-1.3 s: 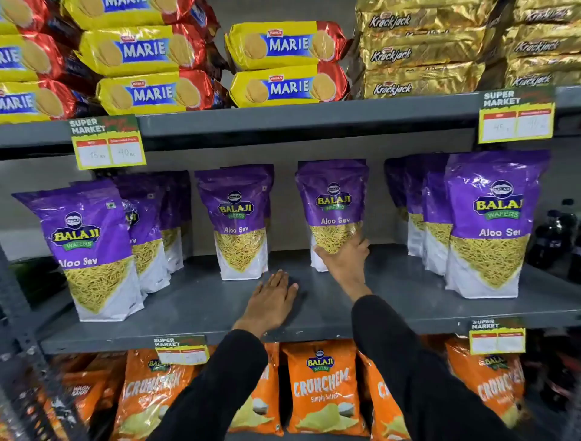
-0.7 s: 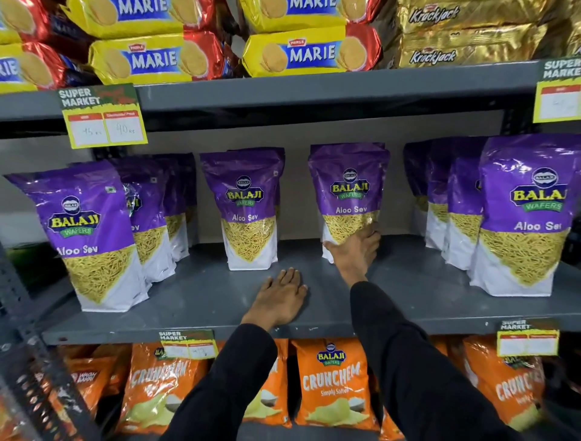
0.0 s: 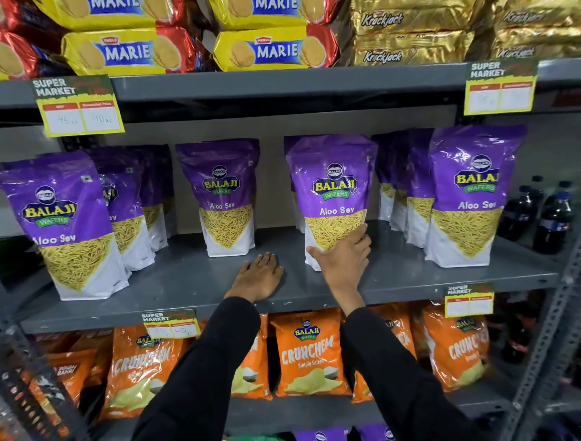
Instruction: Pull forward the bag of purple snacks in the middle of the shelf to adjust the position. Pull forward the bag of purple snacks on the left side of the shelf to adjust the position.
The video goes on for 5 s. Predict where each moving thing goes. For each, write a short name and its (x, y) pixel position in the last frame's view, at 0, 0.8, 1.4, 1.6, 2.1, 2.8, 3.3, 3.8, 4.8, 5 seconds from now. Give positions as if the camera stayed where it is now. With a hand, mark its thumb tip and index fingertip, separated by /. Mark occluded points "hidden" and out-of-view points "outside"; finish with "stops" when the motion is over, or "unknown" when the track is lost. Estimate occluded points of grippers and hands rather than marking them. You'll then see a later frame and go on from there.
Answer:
purple Balaji Aloo Sev bag: (222, 199) (222, 199) (222, 199) (222, 199) (222, 199) (226, 201) (216, 210) (204, 221) stops
left hand: (280, 267)/(274, 253) (280, 266)/(274, 255) (280, 266)/(274, 256) (280, 266)/(275, 262) (190, 266)/(187, 256) (182, 271)/(179, 258) (182, 271)/(181, 259) (182, 271)/(181, 262) (174, 274)/(176, 273) (176, 274)/(179, 268)
right hand: (307, 247)/(365, 228) (300, 252)/(363, 236) (300, 253)/(363, 235) (303, 252)/(368, 235) (215, 239)/(252, 221) (200, 240)/(252, 222) (189, 255)/(250, 231) (175, 272)/(242, 244) (174, 273)/(238, 245) (175, 268)/(238, 242)

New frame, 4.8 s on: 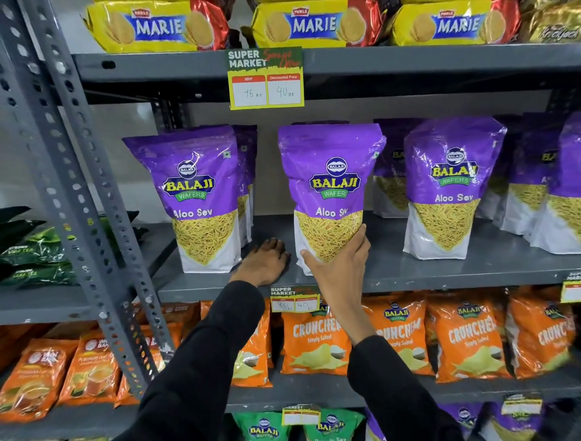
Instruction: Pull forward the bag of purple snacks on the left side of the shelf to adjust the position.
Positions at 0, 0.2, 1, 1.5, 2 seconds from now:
left hand: (284, 251)/(275, 252) (284, 252)/(280, 247) (285, 253)/(281, 244) stops

